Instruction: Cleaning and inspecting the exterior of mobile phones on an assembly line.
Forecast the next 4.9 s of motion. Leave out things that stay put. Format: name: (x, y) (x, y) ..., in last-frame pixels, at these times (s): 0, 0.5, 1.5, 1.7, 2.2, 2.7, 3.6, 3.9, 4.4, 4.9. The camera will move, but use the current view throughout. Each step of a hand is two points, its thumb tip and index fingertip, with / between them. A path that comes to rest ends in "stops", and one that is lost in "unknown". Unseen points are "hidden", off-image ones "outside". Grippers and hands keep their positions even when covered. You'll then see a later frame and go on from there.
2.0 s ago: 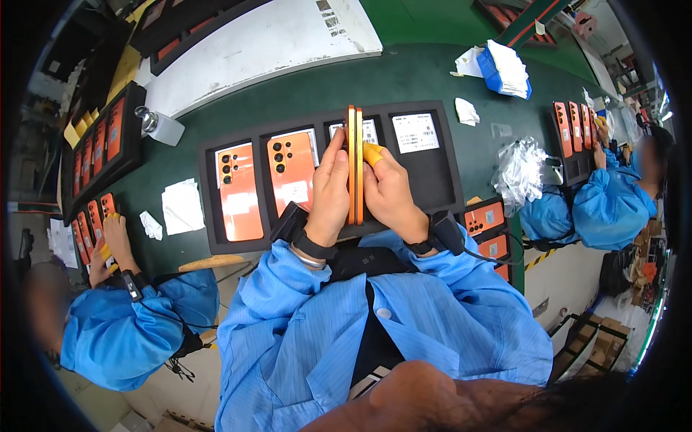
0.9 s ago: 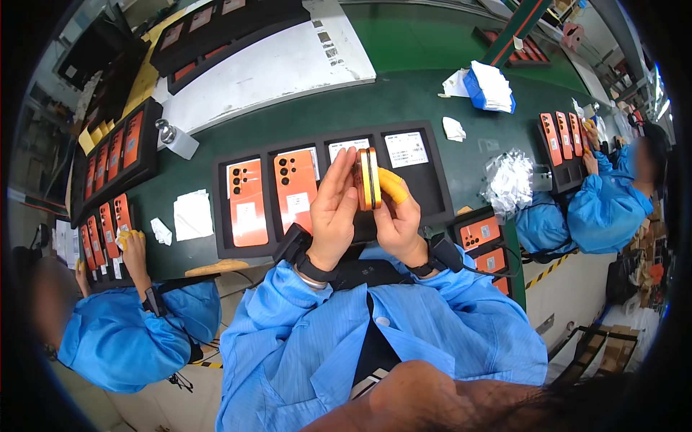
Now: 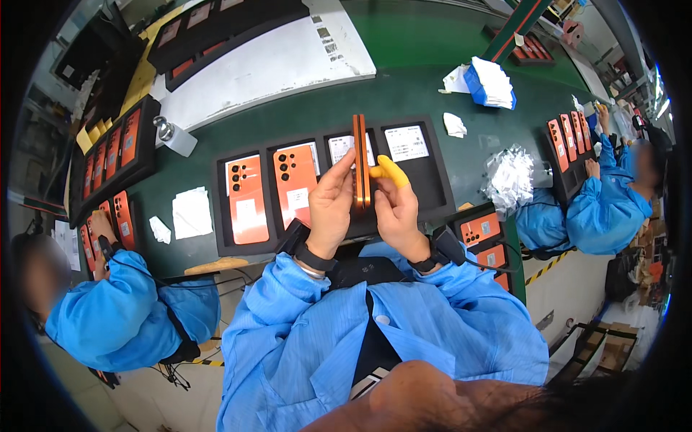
orange phone: (357, 162) (357, 171) (358, 168) (360, 168) (356, 150) (355, 160) (354, 177) (349, 173) (353, 163) (354, 128)
orange phone: (364, 162) (363, 168) (365, 162) (367, 164) (364, 149) (363, 162) (363, 170) (361, 171) (369, 162) (407, 129)
left hand: (353, 183)/(352, 152) (349, 191)/(351, 154) (349, 193)/(352, 151) (351, 190)/(356, 149) (349, 180)/(349, 131) (348, 184)/(347, 139) (358, 178)/(351, 150) (356, 176)/(345, 147) (360, 163)/(345, 129) (364, 144)/(341, 107)
right hand: (381, 195)/(381, 161) (371, 182)/(367, 154) (372, 179)/(369, 153) (372, 177)/(368, 151) (381, 175)/(380, 142) (380, 178)/(379, 146) (362, 181)/(364, 156) (353, 174)/(365, 149) (357, 167)/(371, 137) (392, 150)/(404, 128)

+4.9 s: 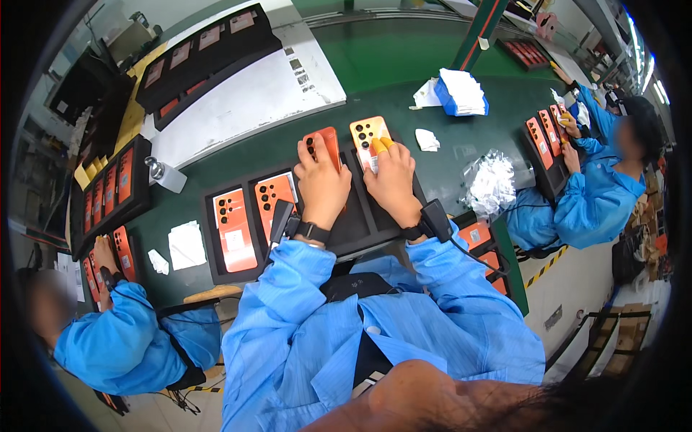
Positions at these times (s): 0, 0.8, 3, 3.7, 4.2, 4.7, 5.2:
orange phone: (324, 157) (334, 171) stops
orange phone: (235, 230) (235, 230) (239, 221) (220, 231) (283, 198) (289, 207) (290, 207)
orange phone: (276, 211) (276, 211) (290, 204) (299, 188) (299, 194) (297, 204) (299, 205)
left hand: (340, 170)/(315, 136) (240, 241)/(220, 224) (264, 234)/(238, 190) (218, 228)/(208, 216) (291, 200)/(282, 188) (287, 209)/(286, 191) (289, 212)/(288, 193)
right hand: (368, 172)/(378, 150) (402, 191)/(404, 170) (290, 228)/(279, 188) (313, 211)/(319, 186) (309, 207)/(314, 190) (310, 213)/(307, 195) (313, 215)/(308, 190)

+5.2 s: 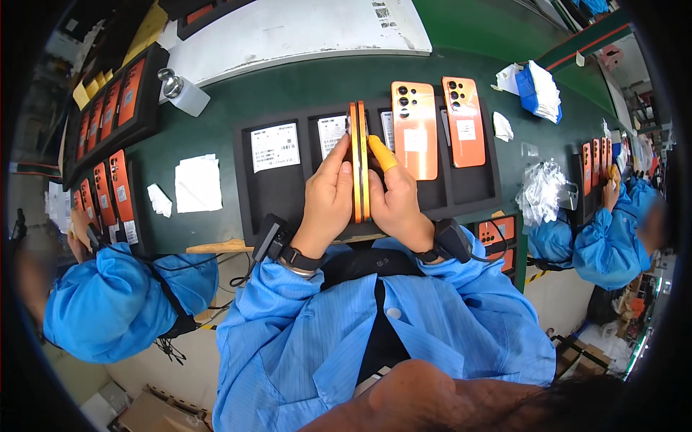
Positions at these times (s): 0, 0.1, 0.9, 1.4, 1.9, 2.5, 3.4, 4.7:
orange phone: (355, 162) (354, 163) (353, 166) (349, 160) (349, 137) (346, 128) (343, 135) (348, 139)
orange phone: (363, 161) (362, 162) (363, 164) (357, 158) (359, 135) (356, 126) (352, 133) (357, 139)
left hand: (344, 164)/(344, 139) (343, 166)/(344, 140) (345, 172)/(343, 140) (339, 161)/(341, 137) (341, 156)/(322, 112) (335, 136)/(315, 93) (332, 159)/(324, 122) (336, 148)/(342, 116)
right hand: (373, 175)/(374, 144) (373, 177)/(373, 145) (374, 178)/(374, 147) (370, 171)/(370, 143) (374, 171)/(382, 125) (370, 153)/(367, 111) (374, 171)/(371, 136) (367, 157)/(368, 117)

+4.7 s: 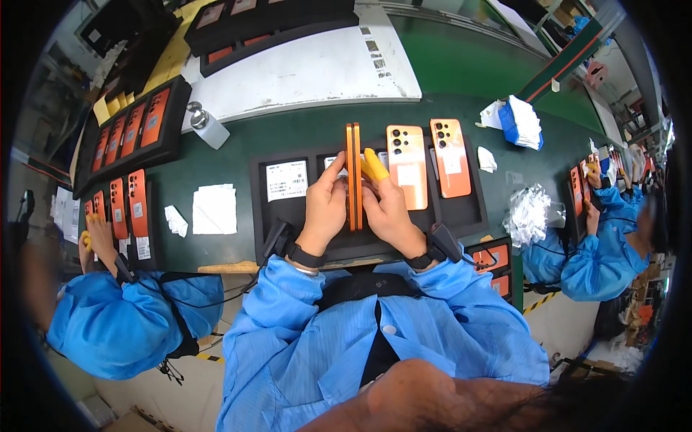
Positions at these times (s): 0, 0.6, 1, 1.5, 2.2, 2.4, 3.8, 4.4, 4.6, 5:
orange phone: (350, 176) (354, 176) (354, 181) (354, 183) (327, 164) (313, 155) (278, 173) stops
orange phone: (358, 176) (363, 177) (364, 182) (364, 182) (378, 182) (388, 172) (342, 171) stops
small white wiping cloth: (487, 160) (487, 160) (487, 160) (487, 160) (487, 160) (487, 160) (487, 160) (487, 159) (482, 155) (458, 149)
left hand: (340, 183)/(345, 156) (342, 200)/(343, 163) (344, 210)/(343, 167) (357, 216)/(343, 160) (324, 187)/(315, 157) (302, 180)/(297, 155) (327, 238)/(330, 220) (397, 246)/(400, 218) (439, 259)/(448, 216) unknown
right hand: (367, 190)/(367, 156) (376, 209)/(375, 174) (374, 215)/(373, 180) (372, 210)/(371, 177) (391, 191)/(396, 190) (418, 164)/(419, 178) (463, 200)/(473, 195) (483, 175)/(493, 167) (480, 170)/(485, 167) (467, 165)/(462, 152)

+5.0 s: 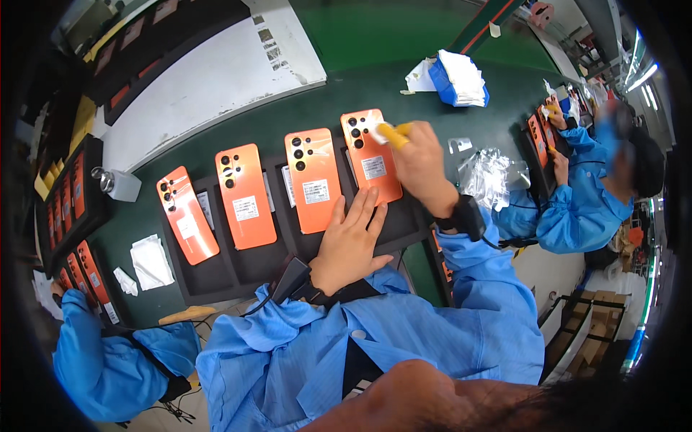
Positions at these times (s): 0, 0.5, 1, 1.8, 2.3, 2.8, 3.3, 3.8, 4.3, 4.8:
small white wiping cloth: (378, 132) (358, 143) (360, 137) (362, 149) (357, 144) (361, 112) (367, 135) (368, 138) (299, 157) (299, 164)
right hand: (394, 146)/(385, 132) (374, 167)/(363, 150) (369, 156)/(362, 139) (372, 165)/(365, 150) (369, 161)/(359, 146) (377, 137)/(368, 121) (383, 155)/(375, 140) (388, 155)/(376, 139) (324, 167)/(311, 156) (326, 177)/(311, 164)

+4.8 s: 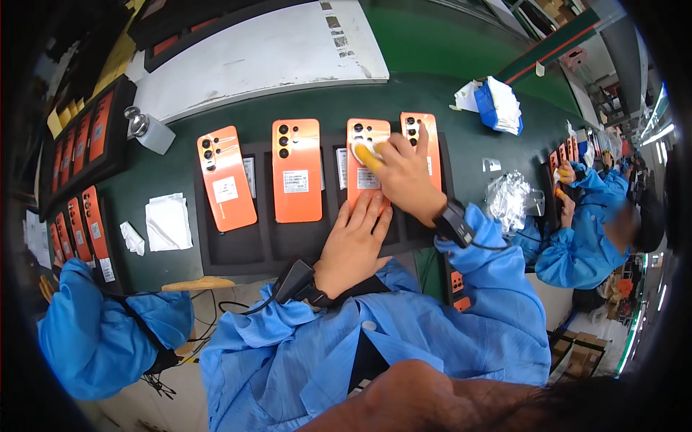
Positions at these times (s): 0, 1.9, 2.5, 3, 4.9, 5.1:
black foam tray: (333, 200) (333, 200) (333, 200) (333, 200) (337, 194) (362, 197)
small white wiping cloth: (363, 150) (369, 149) (289, 142) (295, 124) (436, 159) (427, 136)
left hand: (388, 260)/(391, 209) (370, 245)/(368, 213) (348, 239)/(332, 202) unknown
right hand: (375, 169)/(362, 154) (383, 167)/(367, 149) (306, 162)/(291, 146) (308, 142)/(303, 129) (440, 173)/(436, 159) (434, 159)/(427, 140)

